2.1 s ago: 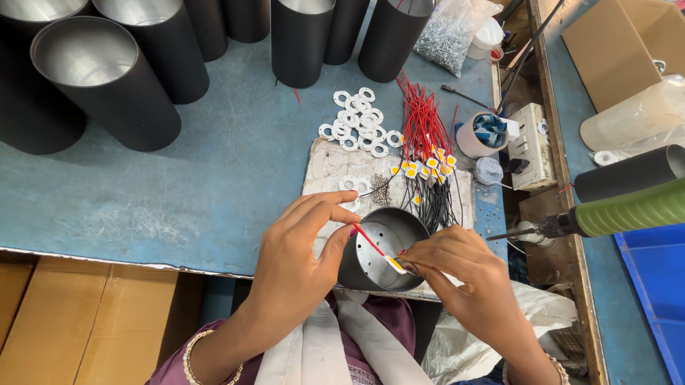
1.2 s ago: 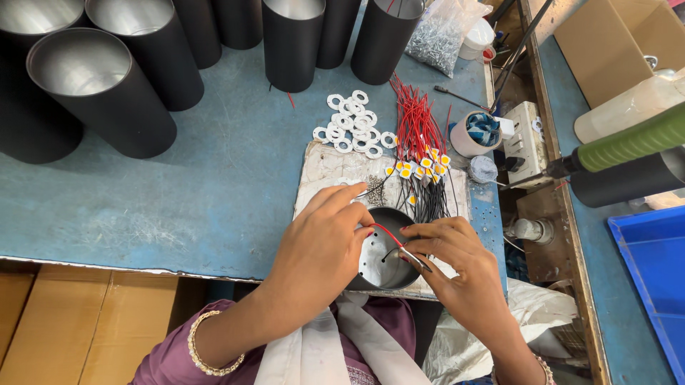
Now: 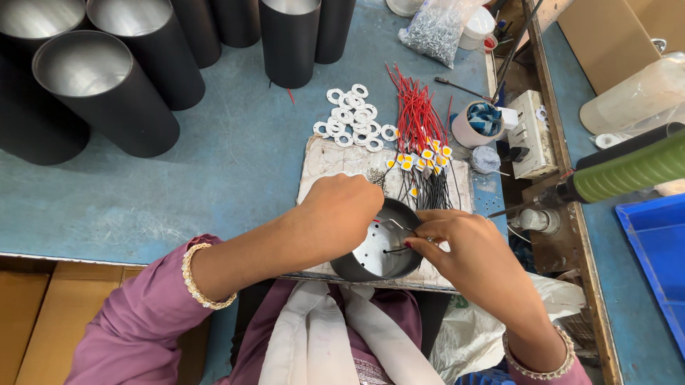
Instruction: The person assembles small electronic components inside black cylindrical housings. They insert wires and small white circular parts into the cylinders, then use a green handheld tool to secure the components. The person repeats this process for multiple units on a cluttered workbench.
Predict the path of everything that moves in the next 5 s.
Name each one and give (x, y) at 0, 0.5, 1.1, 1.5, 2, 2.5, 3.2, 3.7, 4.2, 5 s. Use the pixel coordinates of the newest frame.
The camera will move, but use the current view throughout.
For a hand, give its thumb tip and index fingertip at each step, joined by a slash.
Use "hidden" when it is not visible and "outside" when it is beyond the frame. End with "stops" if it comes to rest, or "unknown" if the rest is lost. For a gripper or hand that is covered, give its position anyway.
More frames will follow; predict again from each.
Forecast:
black cylindrical housing: (377, 242) (377, 242) (387, 268) (380, 259) (384, 255) (384, 254) stops
LED chip with red and black wires: (402, 228) (397, 229) (381, 243) (381, 233) (381, 236) (381, 236) (382, 237) (383, 236) (383, 233) (388, 234)
small paste applicator stick: (500, 172) (500, 172) (500, 172) (500, 172) (500, 172) (499, 172) (496, 167) (497, 170) (509, 170) (522, 236)
left hand: (355, 219)/(358, 215) (357, 214)/(360, 213) (362, 248)/(358, 244) (370, 239)/(374, 230) (368, 239)/(373, 237) (368, 239)/(372, 236) (368, 240)/(373, 237) (370, 238)/(374, 235) stops
right hand: (411, 243)/(415, 233) (399, 240)/(406, 241) (395, 246)/(398, 243) (388, 242)/(395, 234) (631, 163)/(627, 160) (493, 171)/(496, 165) (493, 168)/(491, 167) (504, 164)/(500, 167) (520, 168)/(521, 170) (536, 247)/(530, 239)

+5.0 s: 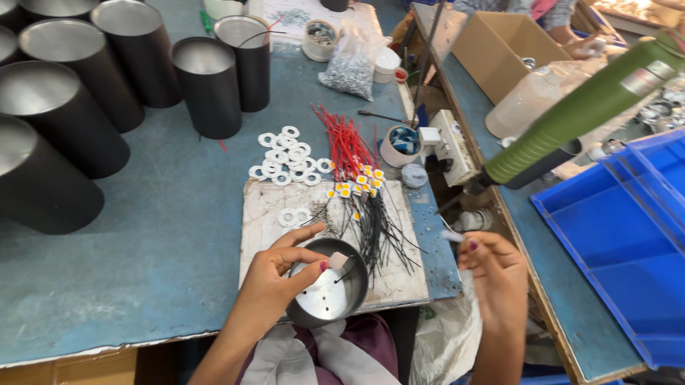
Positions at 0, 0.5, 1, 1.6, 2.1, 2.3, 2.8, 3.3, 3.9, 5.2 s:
black cylindrical housing: (326, 282) (328, 281) (328, 281) (328, 281) (328, 281) (328, 281) (328, 281) (328, 281) (331, 280) (338, 302)
LED chip with red and black wires: (338, 261) (342, 253) (342, 252) (342, 253) (343, 254) (343, 254) (338, 255) (337, 256) (344, 260) (341, 290)
small paste applicator stick: (454, 237) (358, 252) (348, 262) (358, 261) (360, 260) (362, 264) (526, 202) (426, 177) stops
left hand: (322, 268)/(331, 263) (323, 258)/(332, 262) (323, 255)/(334, 262) (323, 256)/(335, 263) (324, 254)/(336, 263) (323, 255)/(336, 262) (320, 264)/(329, 261) (317, 266)/(325, 261) (324, 270)/(332, 266) (305, 303)/(308, 303)
right hand: (473, 245)/(467, 239) (379, 260)/(380, 249) (362, 280)/(364, 270) (380, 268)/(381, 261) (379, 268)/(384, 265) (384, 269)/(389, 266) (536, 220)/(535, 217) (436, 178)/(435, 175) (389, 283)/(386, 259) (357, 293)/(353, 284)

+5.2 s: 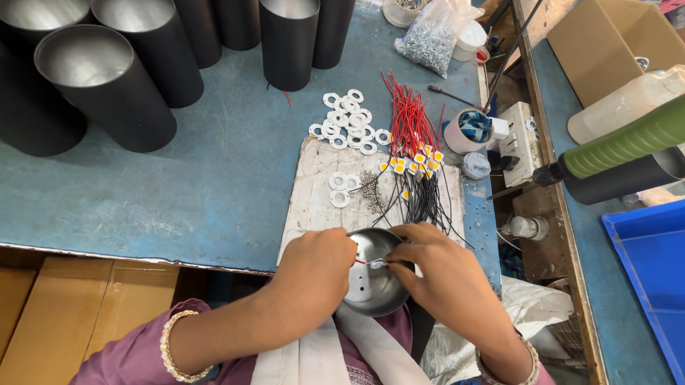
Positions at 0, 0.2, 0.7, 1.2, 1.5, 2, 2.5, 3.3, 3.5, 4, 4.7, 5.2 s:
black cylindrical housing: (375, 273) (375, 282) (375, 287) (369, 275) (369, 275) (375, 274) (378, 280) stops
LED chip with red and black wires: (377, 263) (374, 263) (375, 280) (377, 277) (383, 274) (372, 264) (372, 273) (376, 274) (375, 272) (376, 275) (368, 280) hidden
left hand: (338, 267)/(341, 268) (345, 279)/(349, 266) (347, 283)/(350, 262) (367, 273)/(368, 278) (373, 285)/(364, 281) (365, 279)/(366, 258) (367, 288)/(367, 263) (371, 288)/(374, 260) (344, 277)/(352, 260) (350, 278)/(358, 258) (347, 274)/(355, 263) (353, 270)/(362, 255)
right hand: (392, 269)/(390, 260) (388, 269)/(390, 261) (394, 283)/(394, 277) (393, 279)/(396, 270) (394, 275)/(397, 266) (423, 295)/(404, 271) (429, 307)/(406, 273) (415, 317)/(391, 281) (414, 316)/(390, 279) (410, 314)/(388, 275) (400, 323)/(384, 280) (390, 325)/(380, 278)

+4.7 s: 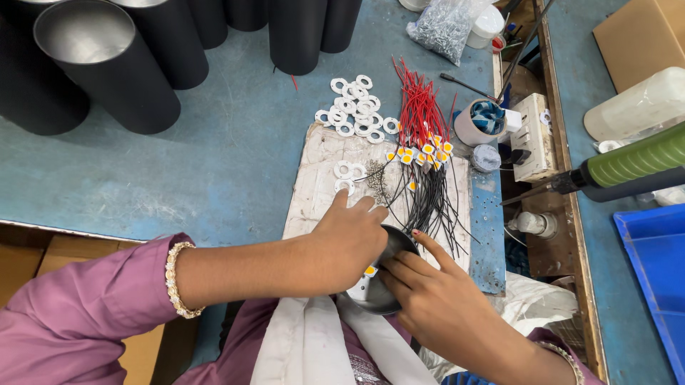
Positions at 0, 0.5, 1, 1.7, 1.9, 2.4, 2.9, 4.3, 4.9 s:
left hand: (349, 264)/(358, 253) (356, 260)/(365, 245) (358, 267)/(367, 250) (359, 271)/(372, 246) (360, 262)/(370, 242) (377, 263)/(380, 241) (374, 260)/(375, 249) (370, 248)/(372, 234) (371, 254)/(372, 240)
right hand: (401, 314)/(386, 271) (391, 316)/(382, 269) (394, 324)/(384, 270) (381, 328)/(398, 282) (387, 323)/(395, 274) (373, 320)/(389, 281) (376, 322)/(394, 281) (366, 312)/(392, 275) (371, 321)/(391, 275)

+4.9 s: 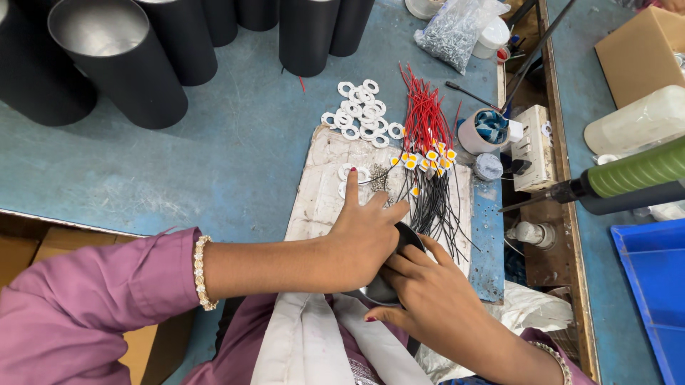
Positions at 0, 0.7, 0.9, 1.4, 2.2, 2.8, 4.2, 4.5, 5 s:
black cylindrical housing: (387, 265) (389, 266) (388, 267) (384, 269) (386, 274) (380, 272) (366, 257) (373, 250) (381, 263)
left hand: (371, 258)/(373, 244) (373, 260)/(373, 244) (375, 261)/(372, 245) (369, 263)/(370, 248) (366, 269)/(372, 253) (373, 263)/(371, 252) (362, 245)/(373, 233) (357, 308)/(371, 186) (373, 309)/(372, 215)
right hand: (370, 324)/(390, 279) (384, 312)/(391, 274) (388, 312)/(388, 278) (385, 317)/(386, 280) (402, 320)/(396, 285) (389, 320)/(388, 278) (369, 307)/(377, 273) (373, 309)/(376, 269) (374, 152)/(379, 142)

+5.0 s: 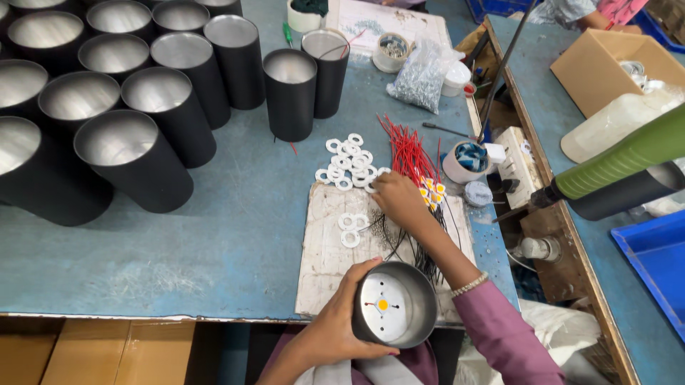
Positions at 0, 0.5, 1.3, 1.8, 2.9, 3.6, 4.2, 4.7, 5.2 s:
black cylindrical housing: (394, 305) (398, 328) (393, 348) (394, 331) (394, 333) (388, 339) (394, 341) (399, 331) (397, 323)
LED chip with red and black wires: (383, 305) (384, 318) (382, 333) (386, 325) hidden hidden hidden hidden hidden
white plastic ring: (371, 186) (406, 272) (397, 283) (387, 323) hidden hidden hidden hidden hidden
left hand: (395, 354)/(377, 258) (391, 376)/(380, 281) outside/(374, 308) (393, 379)/(375, 285) (371, 328)/(389, 310) (369, 335)/(383, 308) (370, 335)/(382, 314) (391, 323)/(397, 303) (390, 325)/(392, 303)
right hand: (370, 195)/(373, 185) (410, 261)/(408, 260) (395, 293)/(398, 269) (395, 348)/(385, 313) (377, 356)/(375, 306) (368, 363)/(363, 309) (378, 368)/(372, 314) (406, 359)/(396, 316) (421, 286)/(412, 267)

